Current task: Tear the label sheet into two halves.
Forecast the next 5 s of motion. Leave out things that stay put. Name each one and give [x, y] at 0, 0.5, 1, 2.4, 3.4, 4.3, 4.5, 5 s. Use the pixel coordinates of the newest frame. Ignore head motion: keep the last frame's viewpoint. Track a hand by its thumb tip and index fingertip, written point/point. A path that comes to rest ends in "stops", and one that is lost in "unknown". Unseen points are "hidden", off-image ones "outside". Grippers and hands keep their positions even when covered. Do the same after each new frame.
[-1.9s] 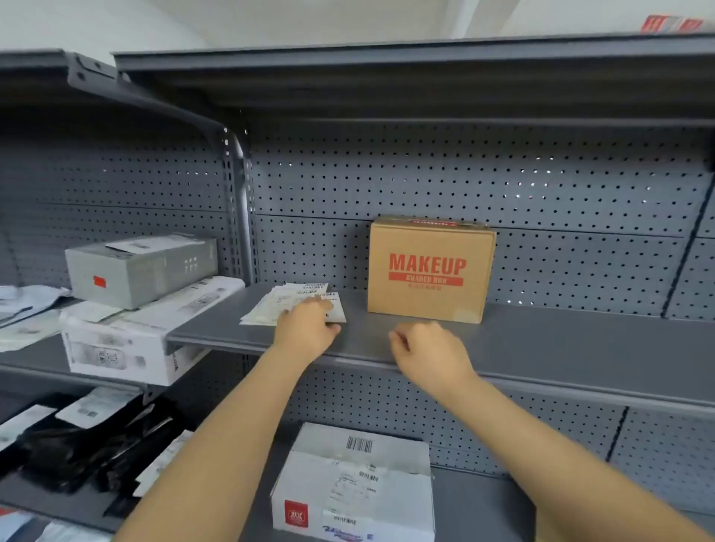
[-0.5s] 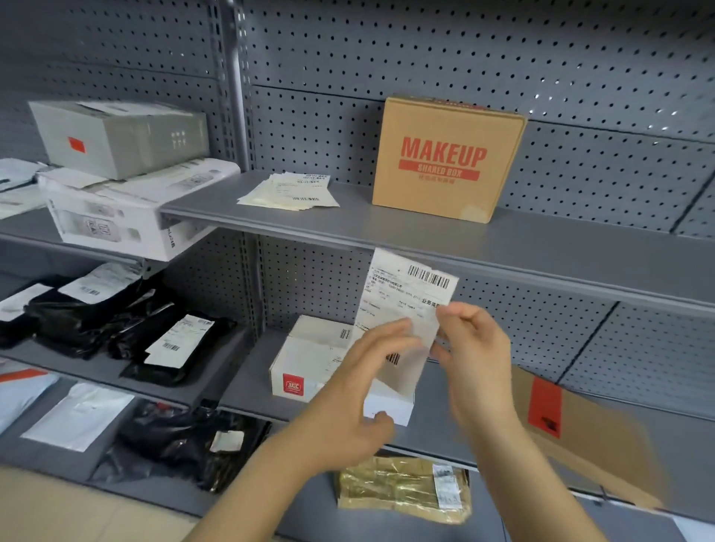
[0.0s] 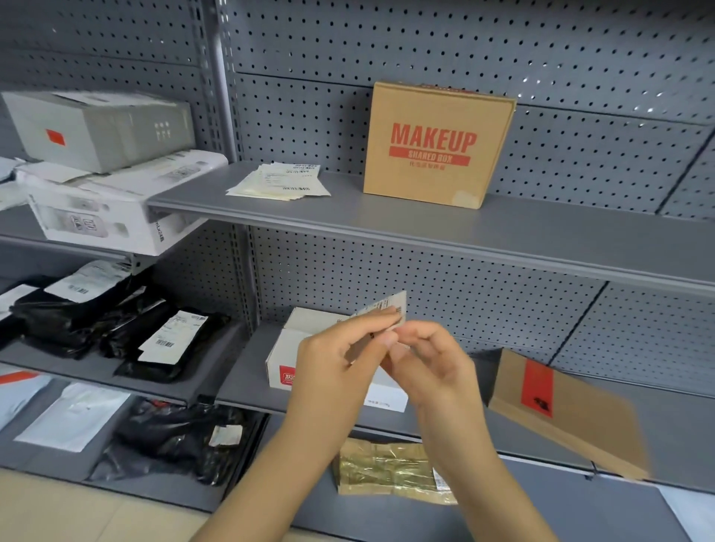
white printed shipping label: [378, 310] [363, 315] [372, 312] [352, 335] [319, 315] [308, 325] stops
blank translucent backing sheet: hidden hidden hidden [399, 337] [422, 330] [451, 344] [460, 347] [543, 341]
left hand: [391, 336]/[404, 313] [392, 349]/[409, 323] [409, 345]/[416, 327] [315, 321]/[334, 322] [259, 319]/[276, 307] [241, 324]/[256, 314] [243, 327]/[257, 316] [283, 329]/[295, 315]
right hand: [388, 344]/[388, 337] [408, 343]/[405, 347] [409, 340]/[405, 356] [434, 345]/[435, 347] [491, 343]/[492, 346] [538, 350]/[536, 347] [549, 358]/[549, 356] [587, 378]/[591, 380]

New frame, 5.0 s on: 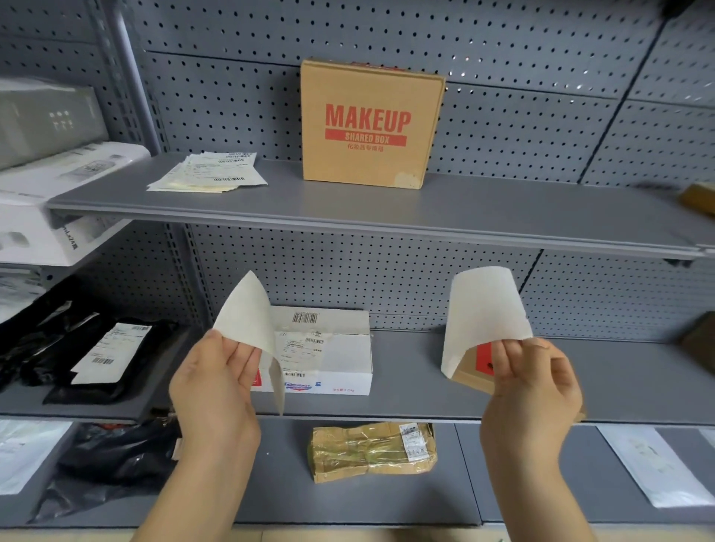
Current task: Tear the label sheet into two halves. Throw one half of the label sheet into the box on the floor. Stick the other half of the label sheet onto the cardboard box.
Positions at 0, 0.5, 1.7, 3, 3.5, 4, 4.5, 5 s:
white printed shipping label: [252, 324] [364, 343] [519, 472] outside [461, 537] [470, 522] [456, 485] [440, 442]
blank translucent backing sheet: [485, 313] [561, 388] [653, 537] outside outside outside hidden hidden
left hand: [222, 333]/[235, 316] [330, 346]/[339, 336] [492, 452]/[507, 453] [447, 529]/[457, 532] [441, 523]/[449, 526] [450, 511]/[460, 513] [439, 475]/[451, 478] [420, 439]/[435, 441]
right hand: [524, 343]/[526, 344] [589, 420]/[585, 416] outside outside outside outside [480, 520]/[481, 520] [471, 476]/[469, 476]

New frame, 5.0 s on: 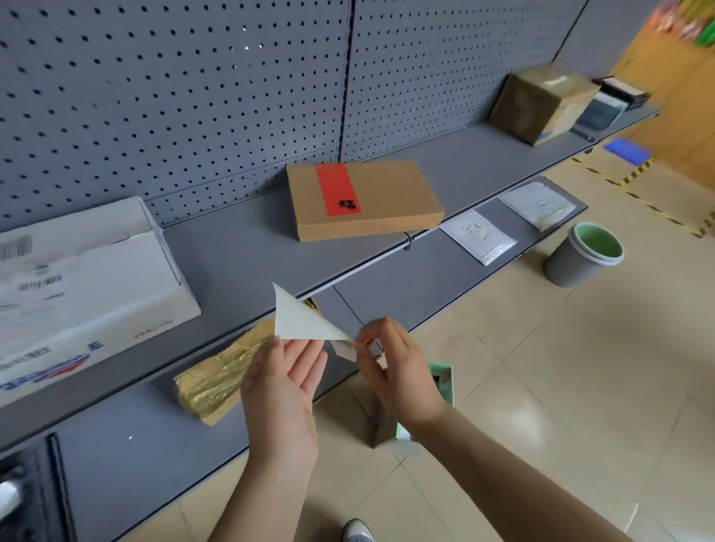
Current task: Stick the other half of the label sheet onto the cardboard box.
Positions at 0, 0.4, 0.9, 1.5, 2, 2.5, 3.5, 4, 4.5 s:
white printed shipping label: [307, 323] [278, 268] [163, 143] hidden hidden hidden hidden hidden hidden
left hand: [277, 337]/[299, 327] [189, 270]/[243, 249] [3, 132]/[59, 97] unknown
right hand: [361, 341]/[359, 340] [339, 284]/[338, 282] [250, 139]/[243, 142] unknown

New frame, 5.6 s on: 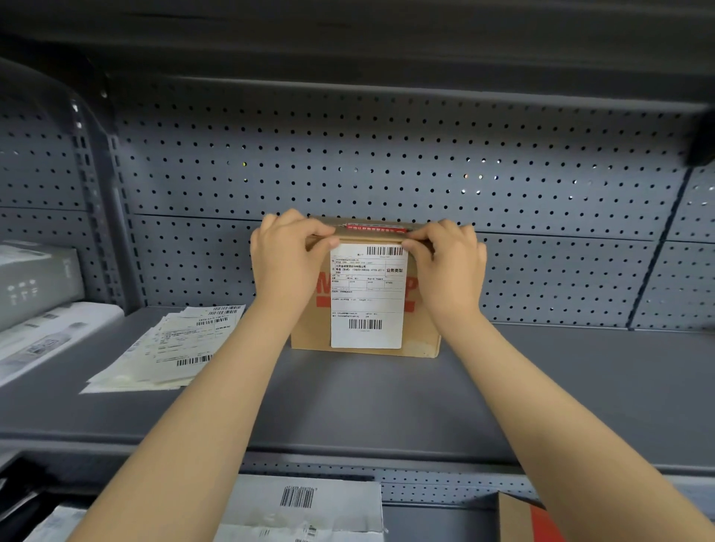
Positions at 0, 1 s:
left hand: [335, 234]/[331, 224] [290, 352]/[333, 333]
right hand: [411, 237]/[411, 239] [452, 362]/[416, 344]

